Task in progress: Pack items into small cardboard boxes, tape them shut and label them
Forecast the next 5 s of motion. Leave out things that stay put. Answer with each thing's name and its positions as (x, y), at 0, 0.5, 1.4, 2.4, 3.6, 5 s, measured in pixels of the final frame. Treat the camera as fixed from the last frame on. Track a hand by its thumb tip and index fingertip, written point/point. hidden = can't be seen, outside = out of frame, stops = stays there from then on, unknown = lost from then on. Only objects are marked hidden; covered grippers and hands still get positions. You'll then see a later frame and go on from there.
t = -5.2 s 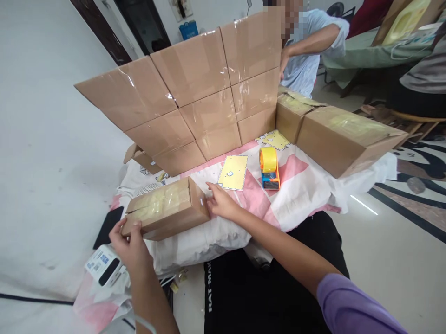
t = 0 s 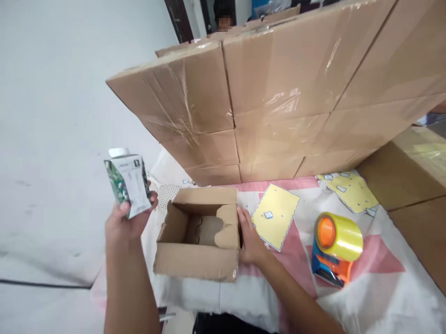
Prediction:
small taped cardboard box: (200, 234) (202, 238) (200, 255) (203, 257) stops
green and white drink carton: (129, 183) (197, 238) (206, 255) hidden hidden hidden
orange and blue tape dispenser with yellow tape: (335, 248) (335, 248) (335, 248) (335, 248) (292, 288) hidden
left hand: (128, 201)/(146, 182) (192, 222)/(181, 229) (145, 266)/(164, 242) (192, 259)/(191, 251) outside (256, 327)/(257, 322)
right hand: (227, 249)/(237, 207) (226, 253)/(234, 211) (239, 267)/(234, 221) unknown

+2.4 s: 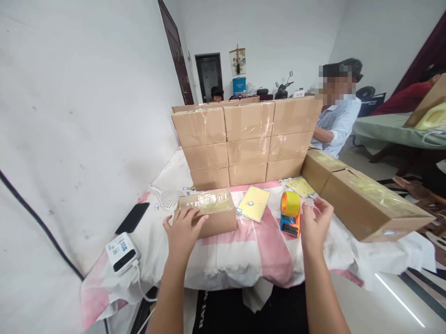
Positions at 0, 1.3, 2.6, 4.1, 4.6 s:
orange and blue tape dispenser with yellow tape: (291, 213) (265, 230) hidden (280, 212) (280, 212)
left hand: (200, 214)/(198, 213) (266, 248)/(269, 255) (244, 256)/(245, 260) (206, 222)/(194, 209) (209, 221)/(204, 211)

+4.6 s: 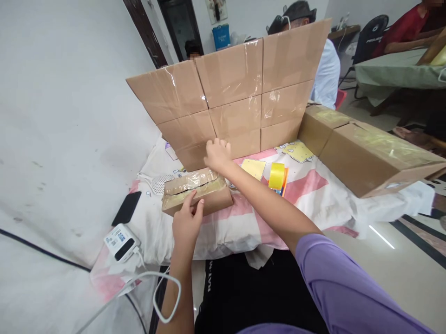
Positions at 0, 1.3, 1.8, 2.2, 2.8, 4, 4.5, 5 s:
small blue and white label: hidden hidden (214, 209) (214, 217) (217, 217) hidden hidden (231, 187)
left hand: (202, 202)/(196, 193) (200, 205)/(193, 193) (209, 212)/(208, 211) (213, 225)/(211, 213) (212, 221)/(211, 217) (190, 215)/(191, 216) (192, 220)/(194, 221) (153, 208)/(154, 211)

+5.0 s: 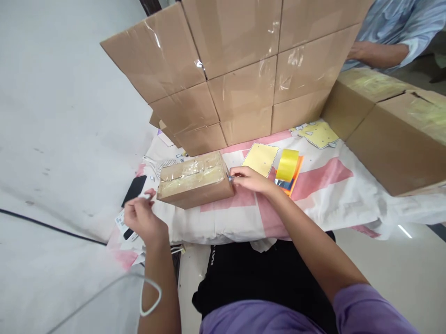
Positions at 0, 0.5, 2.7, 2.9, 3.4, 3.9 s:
small taped cardboard box: (195, 180) (198, 177) (405, 136) (399, 133) (404, 138) (404, 138)
small blue and white label: (231, 178) (231, 182) hidden hidden outside outside
left hand: (148, 198)/(149, 201) (150, 180)/(149, 180) (192, 203)/(195, 202) (192, 202)/(196, 202) (173, 154)/(172, 154) (176, 121)/(174, 120)
right hand: (236, 182)/(239, 181) (234, 184)/(235, 186) (382, 159)/outside (380, 153)/outside (327, 196)/(333, 187) (329, 196)/(333, 189)

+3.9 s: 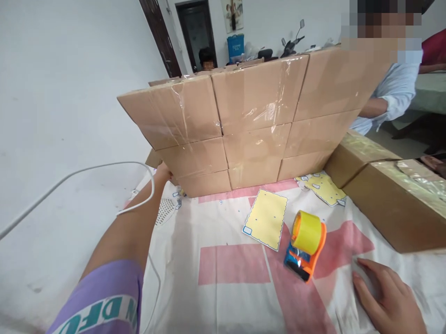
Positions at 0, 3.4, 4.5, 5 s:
small cardboard box with purple item: (155, 160) (207, 255) (205, 263) (206, 271)
left hand: (179, 159)/(176, 158) (171, 221)/(173, 217) (163, 223)/(163, 214) (180, 229)/(179, 215)
right hand: (356, 277)/(357, 266) (232, 277)/(246, 215) (240, 237)/(240, 211) (247, 287)/(232, 242)

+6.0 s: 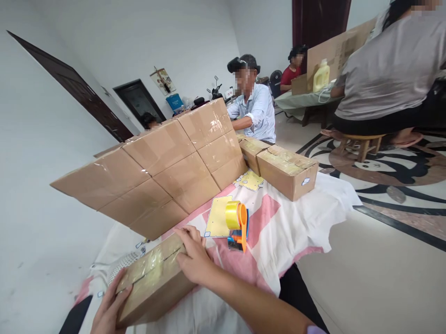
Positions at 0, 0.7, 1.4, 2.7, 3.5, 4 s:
small cardboard box with purple item: (155, 278) (154, 290) (152, 306) stops
orange and blue tape dispenser with yellow tape: (238, 225) (235, 225) (220, 281) (239, 298) (252, 315) (260, 225)
right hand: (179, 258)/(171, 229) (231, 219)/(239, 212) (228, 270)/(227, 286) (251, 276)/(250, 284) (265, 290)/(257, 294) (266, 224)/(261, 219)

